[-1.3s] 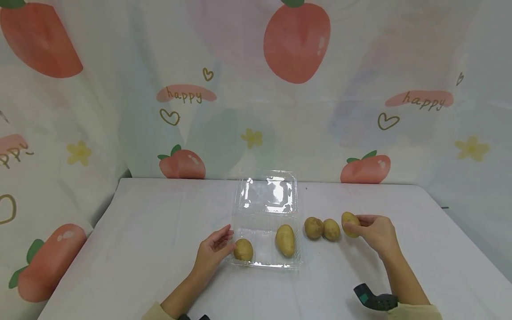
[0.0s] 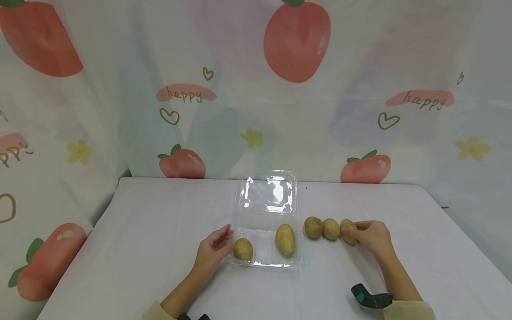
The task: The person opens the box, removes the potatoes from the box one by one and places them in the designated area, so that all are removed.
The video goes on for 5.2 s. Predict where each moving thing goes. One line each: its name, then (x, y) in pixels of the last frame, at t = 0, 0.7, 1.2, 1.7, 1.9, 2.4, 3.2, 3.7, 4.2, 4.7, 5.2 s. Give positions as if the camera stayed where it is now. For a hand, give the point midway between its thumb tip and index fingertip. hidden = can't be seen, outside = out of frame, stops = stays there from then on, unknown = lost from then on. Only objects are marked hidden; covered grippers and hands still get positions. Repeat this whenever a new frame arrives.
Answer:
right hand: (357, 228) (356, 227) (358, 227) (363, 226) (366, 224) (345, 216) (311, 219) (297, 222) (280, 229) (265, 240) (258, 245)

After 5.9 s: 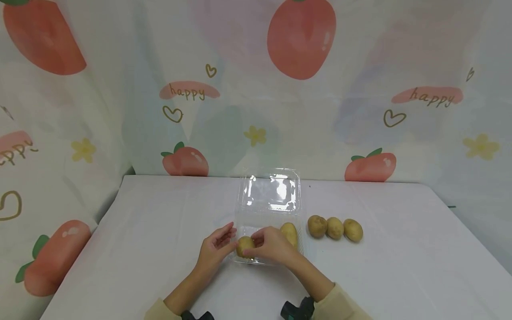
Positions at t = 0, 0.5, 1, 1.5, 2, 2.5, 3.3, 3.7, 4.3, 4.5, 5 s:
round yellow potato: (246, 247) (245, 247) (246, 247) (245, 247) (246, 247) (249, 240) (269, 231) (281, 226) (300, 225) (306, 227) (318, 235)
right hand: (256, 246) (253, 245) (252, 246) (253, 245) (253, 245) (257, 238) (276, 225) (290, 221) (309, 220) (315, 221) (327, 230)

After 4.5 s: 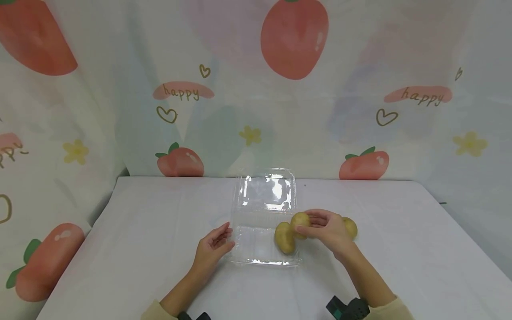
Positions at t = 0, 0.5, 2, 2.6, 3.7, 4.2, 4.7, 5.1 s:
round yellow potato: (301, 226) (313, 234) (315, 248) stops
right hand: (310, 220) (322, 229) (324, 243) (324, 244) (323, 245) (326, 244) stops

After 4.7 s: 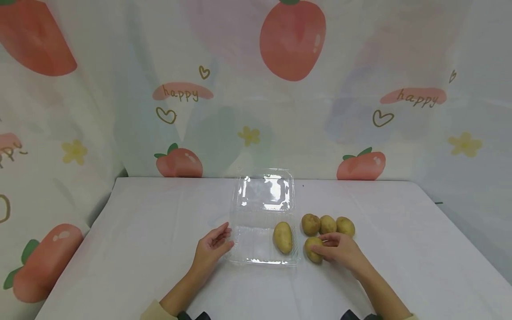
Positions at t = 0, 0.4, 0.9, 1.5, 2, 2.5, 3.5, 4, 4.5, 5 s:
right hand: (324, 243) (326, 243) (329, 242) (327, 234) (313, 225) (299, 224) (290, 234) (285, 238) (282, 237) (279, 239)

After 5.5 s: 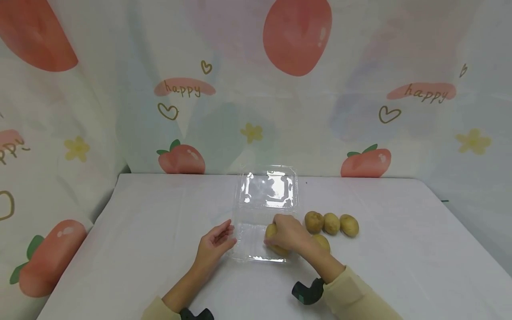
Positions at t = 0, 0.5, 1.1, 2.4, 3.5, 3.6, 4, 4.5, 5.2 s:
long yellow potato: (276, 239) (273, 233) (280, 225) (309, 223) (343, 238) (343, 240) (344, 247) stops
right hand: (279, 236) (275, 226) (283, 217) (313, 213) (348, 225) (349, 228) (350, 234) (348, 238) (346, 240)

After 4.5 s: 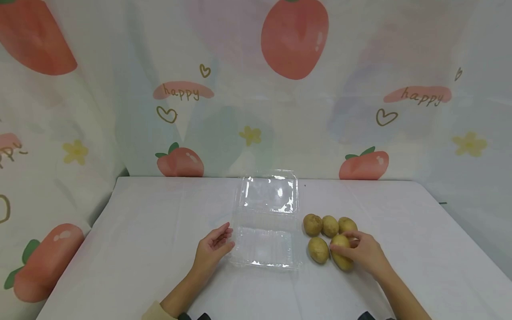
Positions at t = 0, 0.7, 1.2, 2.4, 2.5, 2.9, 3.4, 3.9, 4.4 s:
right hand: (346, 241) (345, 242) (345, 242) (347, 241) (347, 242) (348, 241) (355, 237) stops

